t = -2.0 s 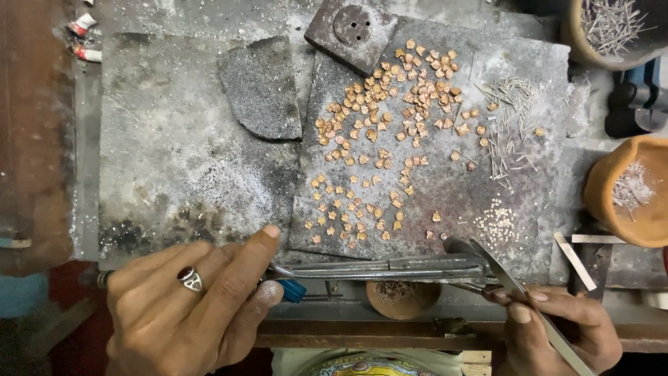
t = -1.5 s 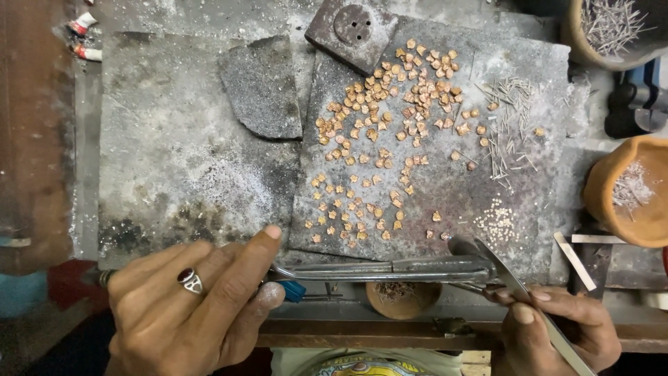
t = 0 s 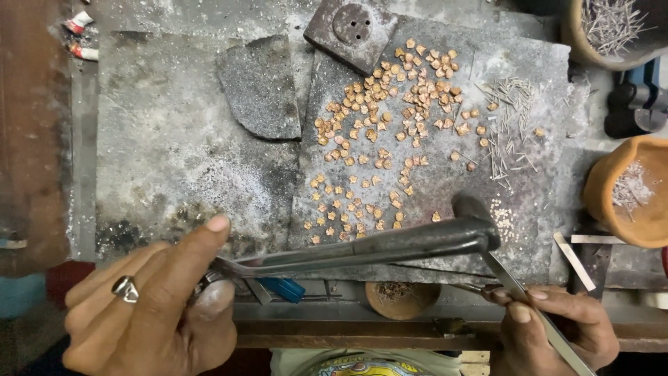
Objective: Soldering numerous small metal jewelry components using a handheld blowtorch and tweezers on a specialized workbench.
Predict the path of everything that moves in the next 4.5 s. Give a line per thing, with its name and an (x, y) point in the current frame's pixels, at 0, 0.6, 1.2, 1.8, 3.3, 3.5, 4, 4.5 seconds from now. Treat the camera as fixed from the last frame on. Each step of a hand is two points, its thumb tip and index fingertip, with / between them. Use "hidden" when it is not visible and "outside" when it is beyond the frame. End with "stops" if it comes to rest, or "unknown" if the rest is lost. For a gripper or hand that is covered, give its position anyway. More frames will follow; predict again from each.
metal blowtorch: (360, 251) (340, 231) (355, 231) (376, 248) (380, 241) (380, 239) (388, 248) (389, 250)
steel tweezers: (532, 308) (591, 325) (609, 235) (624, 257) (543, 317) (559, 315) (565, 307) (568, 294)
left hand: (218, 282)/(216, 218) (200, 276)/(198, 211) (222, 273)/(224, 210) (250, 280)/(252, 220) (257, 277)/(260, 215) (261, 275)/(260, 215) (275, 272)/(274, 219) (276, 269)/(276, 220)
right hand: (518, 294)/(536, 304) (543, 323)/(564, 295) (561, 232)/(579, 202) (597, 271)/(601, 256) (534, 312)/(559, 358) (552, 328)/(554, 320) (549, 304)/(556, 295) (549, 286)/(557, 277)

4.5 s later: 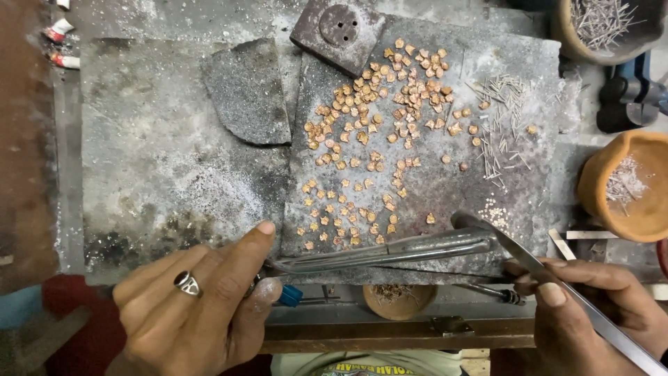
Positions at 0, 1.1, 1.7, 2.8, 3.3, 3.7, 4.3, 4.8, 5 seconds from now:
metal blowtorch: (381, 255) (390, 259) (391, 258) (372, 253) (366, 257) (358, 273) (358, 282) stops
steel tweezers: (564, 291) (559, 287) (559, 287) (582, 279) (511, 315) (513, 319) (510, 312) (519, 310) (518, 308)
left hand: (267, 278)/(265, 228) (279, 285)/(280, 233) (279, 282)/(282, 232) (235, 286)/(233, 226) (224, 298)/(225, 229) (226, 300)/(233, 240) (236, 305)/(240, 243) stops
right hand: (545, 283)/(552, 274) (544, 275)/(555, 270) (545, 278)/(554, 270) (546, 273)/(546, 259) (501, 313)/(512, 308) (493, 308)/(507, 308) (497, 308)/(511, 309) (510, 310)/(523, 308) (512, 308)/(522, 303)

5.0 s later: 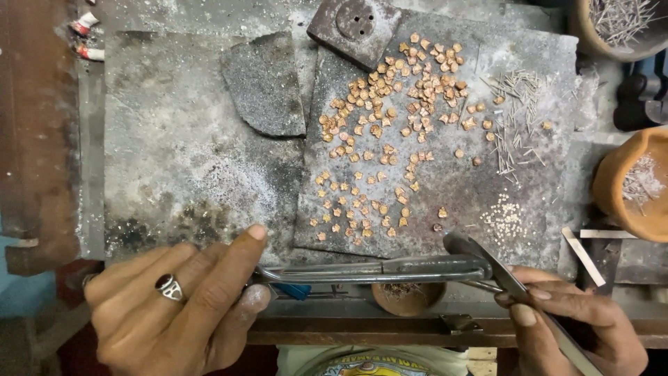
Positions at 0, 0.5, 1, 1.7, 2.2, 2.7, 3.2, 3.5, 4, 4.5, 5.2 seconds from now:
metal blowtorch: (376, 272) (376, 273) (378, 271) (381, 268) (381, 272) (341, 263) (342, 254) (352, 245) (344, 228) (363, 234) (403, 252)
steel tweezers: (530, 305) (535, 299) (533, 300) (530, 298) (530, 299) (545, 312) (540, 341) (626, 265) (637, 217) (632, 224) (594, 301)
left hand: (258, 286)/(262, 231) (264, 287)/(265, 230) (267, 282)/(267, 230) (270, 279)/(270, 227) (263, 285)/(262, 228) (164, 271)/(173, 218) (200, 283)/(193, 219) (222, 279)/(221, 216) (208, 272)/(207, 212) (222, 273)/(224, 215) (285, 274)/(286, 219)
right hand: (523, 305)/(534, 300) (525, 300)/(538, 292) (519, 298)/(532, 293) (517, 301)/(532, 293) (516, 300)/(530, 291) (522, 307)/(535, 293) (529, 362)/(534, 334) (592, 268)/(612, 245) (594, 197)/(609, 182) (613, 216)/(606, 210) (572, 287)/(583, 285)

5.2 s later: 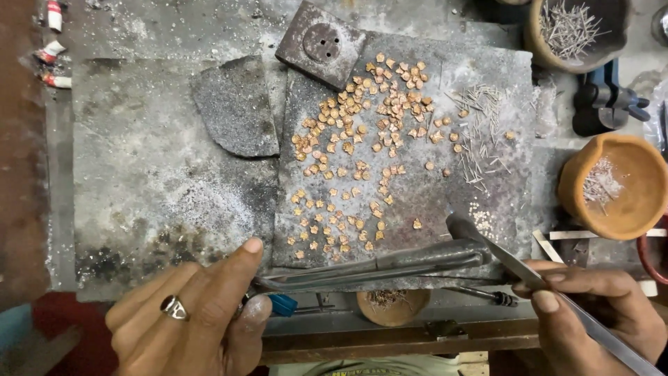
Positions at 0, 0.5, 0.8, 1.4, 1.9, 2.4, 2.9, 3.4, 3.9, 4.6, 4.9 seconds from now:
metal blowtorch: (374, 269) (394, 273) (394, 273) (398, 273) (397, 274) (340, 256) (345, 267) (327, 261) (338, 265) (344, 264) (344, 263)
steel tweezers: (564, 303) (557, 293) (554, 291) (554, 291) (555, 289) (533, 297) (544, 297) (526, 295) (527, 297) (519, 293) (518, 292)
left hand: (256, 300)/(258, 243) (290, 307)/(287, 248) (292, 302)/(290, 247) (296, 302)/(293, 248) (291, 303)/(289, 248) (192, 300)/(184, 239) (202, 307)/(207, 244) (198, 298)/(206, 242) (217, 288)/(225, 243) (236, 289)/(237, 241) (233, 289)/(238, 241)
right hand: (542, 290)/(553, 287) (538, 282)/(549, 282) (537, 284)/(549, 282) (541, 285)/(552, 282) (539, 286)/(552, 283) (510, 289)/(521, 284) (518, 288)/(528, 282) (505, 285)/(518, 282) (503, 282)/(515, 278) (498, 282)/(510, 276) (496, 284)/(506, 276)

